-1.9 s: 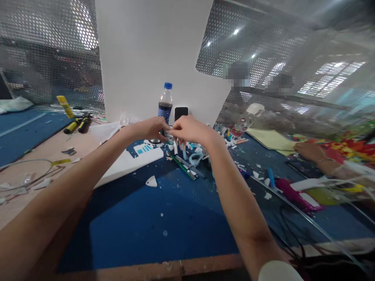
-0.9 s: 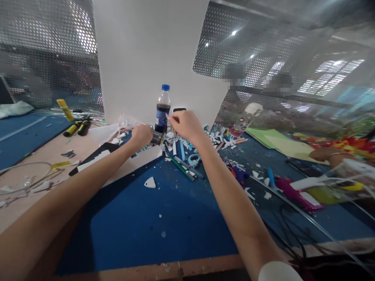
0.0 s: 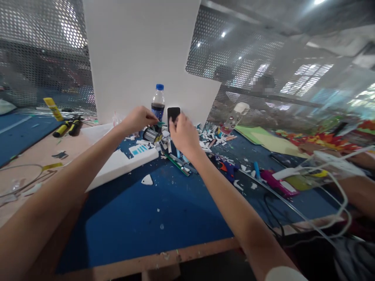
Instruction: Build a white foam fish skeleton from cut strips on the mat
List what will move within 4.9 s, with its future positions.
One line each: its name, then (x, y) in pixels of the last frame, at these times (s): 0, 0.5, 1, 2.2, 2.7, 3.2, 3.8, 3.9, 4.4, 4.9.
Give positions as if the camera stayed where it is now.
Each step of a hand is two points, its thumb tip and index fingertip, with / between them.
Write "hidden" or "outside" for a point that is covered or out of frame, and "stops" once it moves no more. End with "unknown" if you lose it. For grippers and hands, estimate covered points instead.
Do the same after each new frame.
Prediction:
light blue scissors: (183, 156) (183, 156) (197, 153) (165, 144) (165, 144) (182, 149) (195, 153) (194, 155) (198, 157) (198, 157)
left hand: (157, 122)/(158, 123) (155, 115)/(155, 119) (154, 107)/(152, 111) (149, 107)/(150, 110) (150, 107)/(148, 113) (151, 107)/(149, 112) (170, 134)/(169, 138) (168, 139)/(167, 142) (138, 151)/(140, 149) (136, 151)/(136, 146)
right hand: (173, 121)/(176, 122) (187, 155)/(195, 152) (193, 150)/(194, 149) (163, 142)/(166, 143) (160, 140)/(153, 143) unknown

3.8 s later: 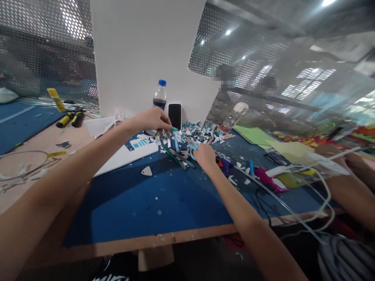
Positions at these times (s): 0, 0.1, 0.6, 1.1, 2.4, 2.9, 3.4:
blue hot glue gun: (225, 164) (225, 164) (225, 164) (222, 164) (180, 141) (181, 145) (173, 151)
white triangular foam fish head: (146, 172) (146, 172) (146, 172) (146, 172) (142, 161) (143, 163) (146, 166)
left hand: (171, 129)/(170, 132) (169, 133)/(168, 136) (140, 143)/(141, 142) (138, 143)/(137, 139) (146, 164)/(149, 155) (148, 165)/(147, 159) (149, 170)/(151, 162)
right hand: (192, 150)/(196, 146) (192, 149)/(196, 145) (215, 162)/(242, 166) (215, 161)/(226, 171) (177, 147)/(185, 145) (178, 152)/(186, 149) (176, 155)/(181, 151)

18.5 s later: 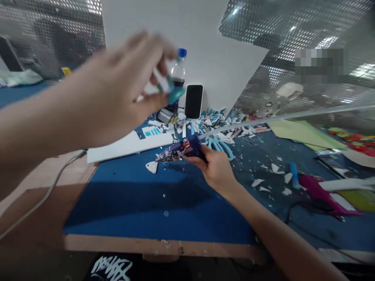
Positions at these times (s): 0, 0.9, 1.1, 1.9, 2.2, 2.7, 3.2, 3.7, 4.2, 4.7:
blue hot glue gun: (185, 149) (183, 149) (183, 149) (187, 148) (186, 146) (224, 121) (265, 139) (255, 151) (249, 159) (245, 154)
left hand: (162, 100)/(168, 76) (152, 171)/(148, 149) (153, 171)/(150, 148) (152, 168)/(150, 150) (151, 168)/(150, 151) (150, 167)/(148, 151) (150, 168)/(147, 153) stops
right hand: (189, 158)/(191, 154) (187, 158)/(188, 155) (187, 157)/(189, 153) (188, 155)/(191, 156) (187, 154)/(191, 156) (211, 129)/(216, 137) (257, 129)/(250, 137) unknown

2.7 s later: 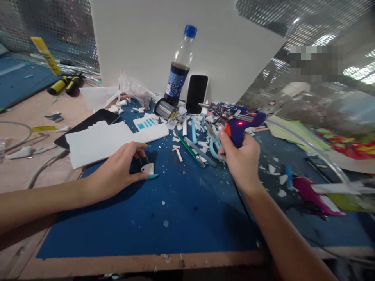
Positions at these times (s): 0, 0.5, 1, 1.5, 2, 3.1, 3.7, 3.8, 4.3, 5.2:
blue hot glue gun: (237, 123) (276, 144) (260, 154) (249, 160) (248, 156) (260, 160) stops
left hand: (148, 170)/(145, 151) (147, 172)/(144, 154) (147, 174)/(144, 153) (146, 174)/(144, 154) (145, 173)/(145, 153) (131, 150)/(134, 134) (141, 139)/(149, 131) (152, 142)/(158, 127) (168, 150)/(164, 125) (161, 157)/(163, 166)
right hand: (219, 130)/(223, 139) (267, 132)/(257, 140) unknown

